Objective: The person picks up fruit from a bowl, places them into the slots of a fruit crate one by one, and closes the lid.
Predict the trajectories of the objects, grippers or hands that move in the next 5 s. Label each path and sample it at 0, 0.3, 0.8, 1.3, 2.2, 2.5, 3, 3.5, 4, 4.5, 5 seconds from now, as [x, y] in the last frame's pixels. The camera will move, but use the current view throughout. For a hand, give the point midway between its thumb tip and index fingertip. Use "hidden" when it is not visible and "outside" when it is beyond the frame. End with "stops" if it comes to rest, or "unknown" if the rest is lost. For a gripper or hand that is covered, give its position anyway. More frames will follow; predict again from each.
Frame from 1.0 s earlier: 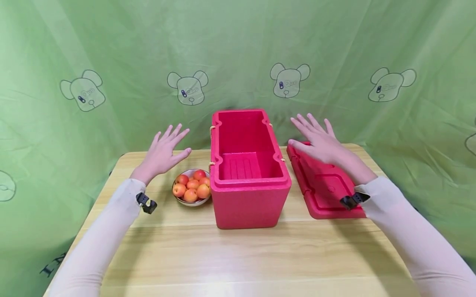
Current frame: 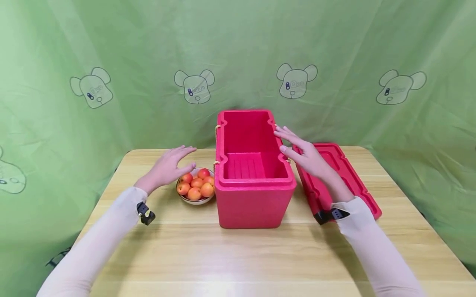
small orange-red fruit: [207, 190] [207, 190] [207, 190] [207, 189] [207, 190] [207, 191] [202, 176] [195, 149] [201, 140] [210, 135] [226, 122]
left hand: [208, 157] [216, 169] [223, 187] [224, 189] [223, 189] [221, 190] [215, 175] [208, 150] [213, 142] [220, 138] [234, 123]

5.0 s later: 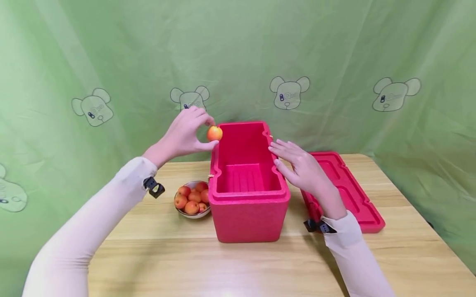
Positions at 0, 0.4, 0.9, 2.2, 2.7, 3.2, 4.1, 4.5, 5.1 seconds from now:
small orange-red fruit: [214, 134] [237, 121] [247, 127] [236, 162] [251, 170] stops
left hand: [227, 135] [248, 121] [260, 126] [246, 137] [241, 135] [220, 131] [193, 183] [194, 196] [193, 200]

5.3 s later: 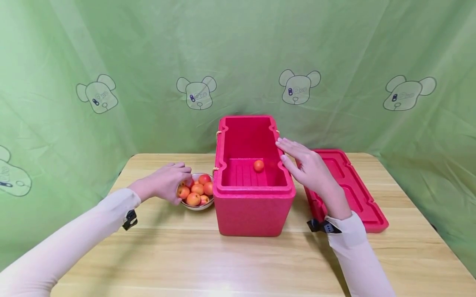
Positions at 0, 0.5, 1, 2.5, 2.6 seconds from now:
small orange-red fruit: [183, 192] [183, 192] [183, 192] [202, 126] [208, 123]
left hand: [197, 193] [198, 193] [197, 193] [214, 128] [220, 125]

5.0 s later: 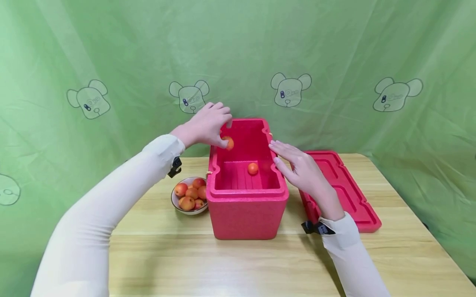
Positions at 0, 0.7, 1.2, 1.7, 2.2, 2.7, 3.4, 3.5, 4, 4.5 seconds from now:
small orange-red fruit: [228, 143] [231, 162] stops
small orange-red fruit: [202, 191] [202, 191] [202, 191] [202, 191] [202, 191] [201, 191] [202, 191] [201, 191] [196, 184] [189, 171]
left hand: [240, 135] [225, 133] [213, 155] [211, 180] [216, 186] [217, 189] [217, 190] [216, 190] [207, 183] [201, 171]

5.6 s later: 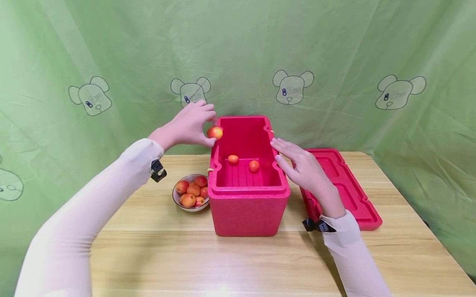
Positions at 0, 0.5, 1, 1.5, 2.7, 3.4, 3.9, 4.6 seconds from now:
small orange-red fruit: [215, 133] [233, 130] [241, 131] [238, 140] [243, 169] stops
left hand: [226, 133] [244, 130] [252, 132] [249, 140] [228, 139] [211, 159] [198, 178] [196, 184]

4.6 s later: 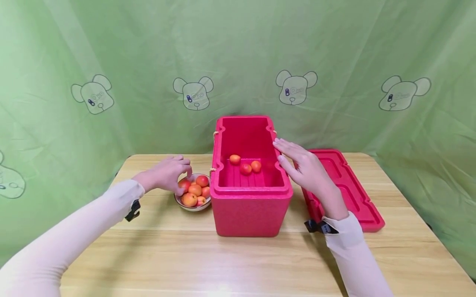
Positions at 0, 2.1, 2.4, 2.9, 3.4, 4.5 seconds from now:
small orange-red fruit: [184, 185] [190, 155] [193, 144] [204, 133] [219, 127] [237, 136]
left hand: [198, 184] [203, 156] [206, 145] [218, 135] [233, 128] [249, 138]

